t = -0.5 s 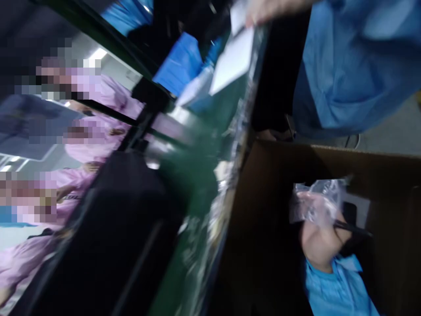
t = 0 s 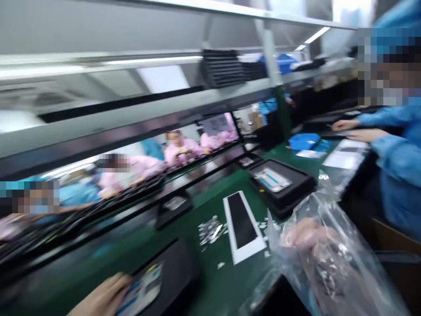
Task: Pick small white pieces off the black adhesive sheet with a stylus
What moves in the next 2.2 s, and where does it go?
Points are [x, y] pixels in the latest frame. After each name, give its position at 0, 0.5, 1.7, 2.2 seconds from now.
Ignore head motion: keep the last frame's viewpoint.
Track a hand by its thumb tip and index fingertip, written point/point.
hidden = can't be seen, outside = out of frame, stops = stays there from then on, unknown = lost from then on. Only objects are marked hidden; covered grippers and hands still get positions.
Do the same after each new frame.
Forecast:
black stylus-like tweezers: [254, 306] outside [186, 233] hidden
clear plastic bag: [249, 293] outside hidden hidden
black tray with phone frame: hidden outside [182, 289] [169, 289]

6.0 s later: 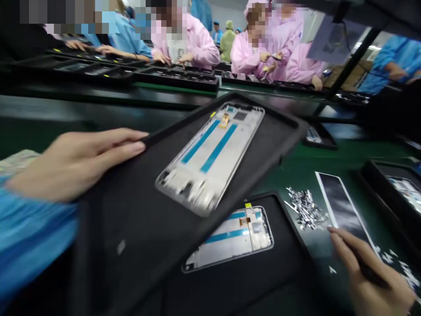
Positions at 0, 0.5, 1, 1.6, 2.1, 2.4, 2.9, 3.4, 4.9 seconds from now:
black stylus-like tweezers: [362, 266] [348, 238] [349, 235] [382, 283] [395, 291] [367, 259] [340, 240] outside outside
black tray with phone frame: [213, 149] [226, 179] [256, 245] [273, 188] stops
thin black adhesive strip: hidden hidden [320, 225] [346, 223] [346, 241] [333, 233] [317, 228] hidden hidden
right hand: [335, 240]/[332, 231] [339, 233]/[331, 234] [332, 226]/[333, 236] [359, 255]/[348, 248] [360, 260]/[345, 255] [325, 243]/[323, 259] [326, 231]/[326, 239] [417, 301]/[406, 294] [405, 282]/[401, 281]

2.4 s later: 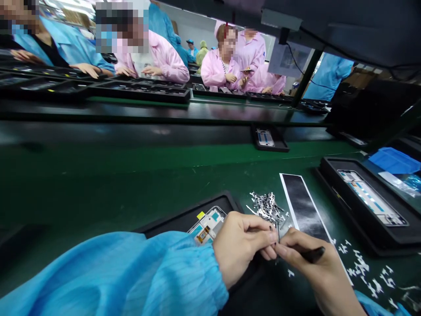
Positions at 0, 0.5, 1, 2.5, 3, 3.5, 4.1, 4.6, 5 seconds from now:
black stylus-like tweezers: [310, 255] [294, 239] [377, 287] [391, 285] [414, 287] [393, 280] stops
left hand: [307, 241]/[281, 243] [267, 216]/[270, 224] [307, 247]/[310, 267] [330, 276]/[326, 278] [324, 256]/[325, 270] [324, 261]/[332, 271] stops
right hand: [274, 246]/[276, 263] [283, 232]/[283, 241] [361, 288]/[352, 283] [357, 270]/[355, 269] [378, 268]/[374, 268] [361, 270]/[359, 264] [359, 271]/[356, 266] [357, 270]/[355, 264] [354, 270]/[354, 265]

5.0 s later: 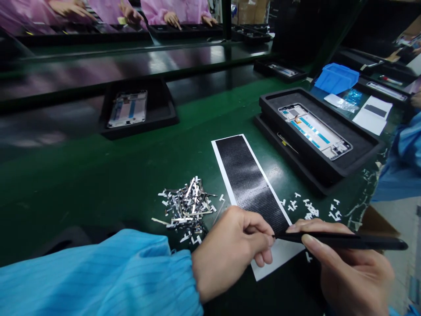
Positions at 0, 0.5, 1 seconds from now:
black stylus-like tweezers: [342, 241] [398, 261] hidden
thin black adhesive strip: [272, 236] [274, 226] hidden
left hand: [273, 243]/[279, 255] [279, 235]/[281, 247] unknown
right hand: [304, 238]/[303, 235] [343, 243]/[337, 240] unknown

